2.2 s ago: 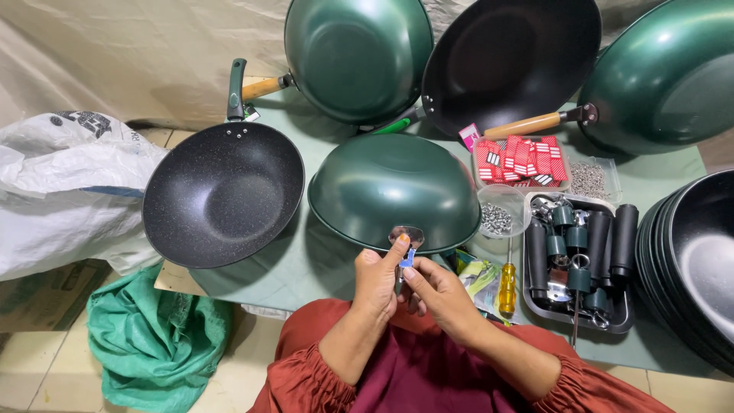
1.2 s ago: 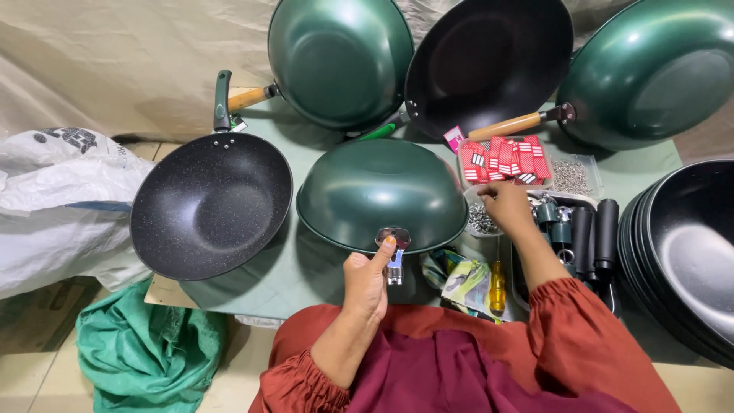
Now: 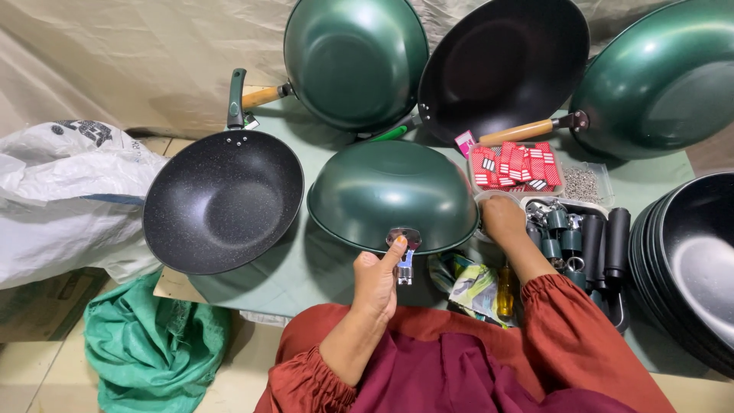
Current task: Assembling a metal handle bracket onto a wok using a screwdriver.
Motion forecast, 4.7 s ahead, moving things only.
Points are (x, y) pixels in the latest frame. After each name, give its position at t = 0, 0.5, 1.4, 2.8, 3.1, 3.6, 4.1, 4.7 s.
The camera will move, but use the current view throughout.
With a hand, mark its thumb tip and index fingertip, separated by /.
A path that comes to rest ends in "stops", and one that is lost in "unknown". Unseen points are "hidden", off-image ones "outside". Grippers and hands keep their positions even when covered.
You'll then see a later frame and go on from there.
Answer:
left hand: (402, 250)/(389, 241) (401, 249)/(389, 240) (397, 246)/(387, 241) (393, 239)/(385, 237) (394, 237)/(385, 236) (393, 242)/(387, 240) (400, 239)/(395, 237) (404, 241)/(398, 241)
right hand: (489, 211)/(486, 214) (492, 210)/(493, 215) (439, 277)/(439, 276) (401, 263)/(399, 233) (401, 257)/(404, 224) (416, 256)/(420, 230) (414, 243)/(422, 240) (419, 243)/(433, 234)

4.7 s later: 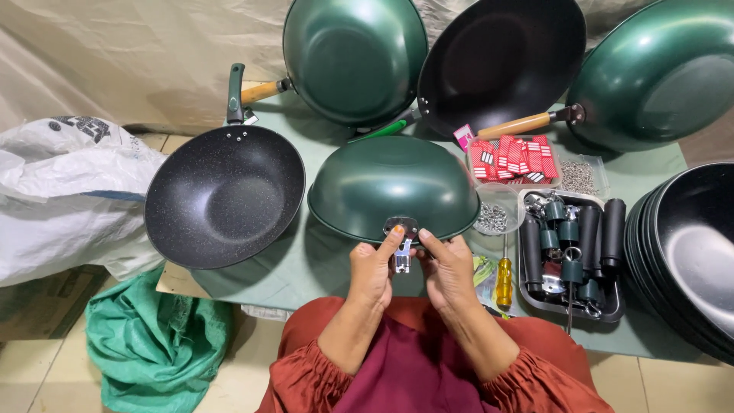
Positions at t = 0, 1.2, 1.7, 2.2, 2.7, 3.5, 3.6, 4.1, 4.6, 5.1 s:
right hand: (418, 232)/(431, 223) (495, 204)/(491, 201) (488, 202)/(489, 205) (492, 186)/(496, 187) (421, 231)/(416, 230) stops

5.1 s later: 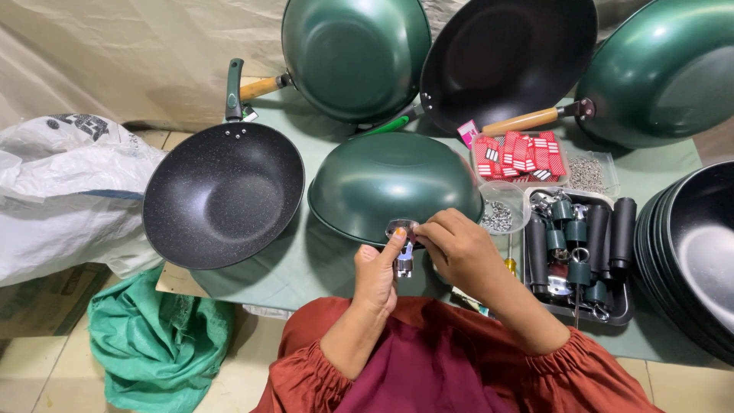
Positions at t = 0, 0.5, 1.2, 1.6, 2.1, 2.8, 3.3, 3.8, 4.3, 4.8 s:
right hand: (420, 233)/(420, 234) (419, 230)/(424, 232) (418, 236)/(419, 228) (421, 234)/(420, 235) (419, 236)/(418, 231) (422, 230)/(422, 234) (421, 231)/(425, 233) (418, 235)/(424, 235) (507, 188)/(501, 184) (496, 196)/(497, 197)

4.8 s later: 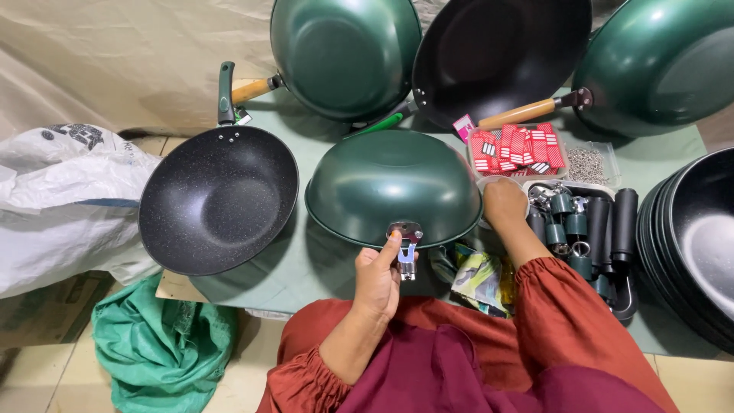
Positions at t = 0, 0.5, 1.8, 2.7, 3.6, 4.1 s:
right hand: (494, 194)/(495, 195) (500, 197)/(504, 191) (416, 287)/(430, 282) (427, 313)/(441, 305) (412, 272)/(428, 265) (502, 225)/(505, 225)

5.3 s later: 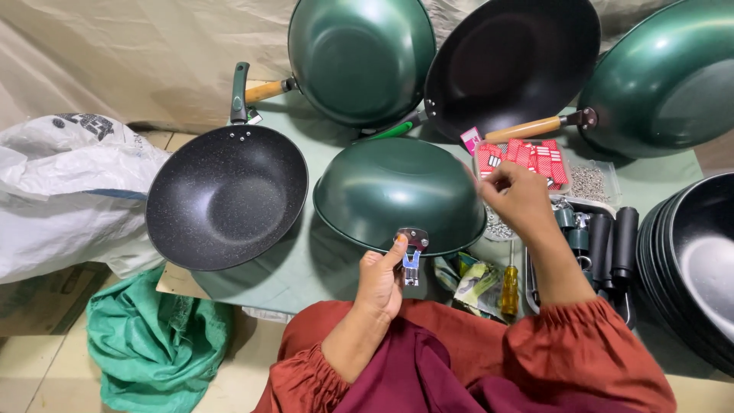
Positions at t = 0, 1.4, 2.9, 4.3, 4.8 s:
right hand: (483, 187)/(485, 183) (410, 238)/(421, 245) (410, 237)/(423, 237) (414, 228)/(421, 239) (486, 177)/(487, 175)

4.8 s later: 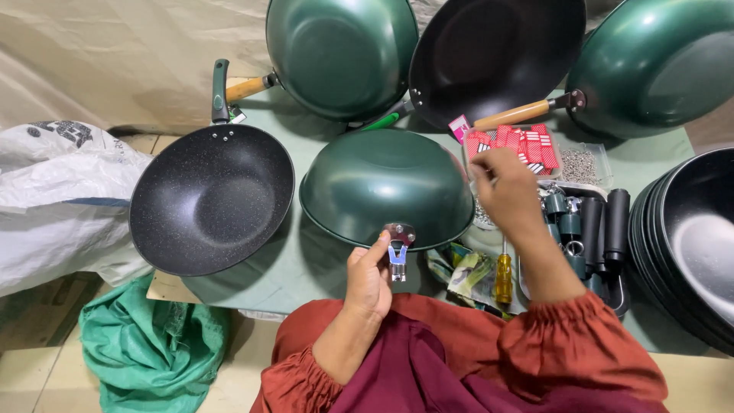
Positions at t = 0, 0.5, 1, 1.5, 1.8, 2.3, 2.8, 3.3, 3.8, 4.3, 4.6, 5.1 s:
left hand: (389, 235)/(385, 247) (385, 235)/(382, 241) (389, 236)/(386, 234) (395, 236)/(389, 232) (391, 233)/(386, 234) (390, 230)/(385, 229) (389, 229)/(386, 228) (391, 230)/(388, 230) (389, 231)/(386, 232) (391, 231)/(387, 235) (390, 235)/(387, 239) (387, 234)/(380, 235)
right hand: (472, 167)/(473, 164) (485, 197)/(477, 195) (482, 198)/(482, 198) (489, 212)/(478, 204) (414, 297)/(416, 292) (399, 270)/(410, 267) (421, 275)/(428, 270) (428, 287)/(433, 280) (396, 250)/(402, 244) (397, 243)/(402, 237) (404, 283)/(413, 283) (497, 200)/(494, 195)

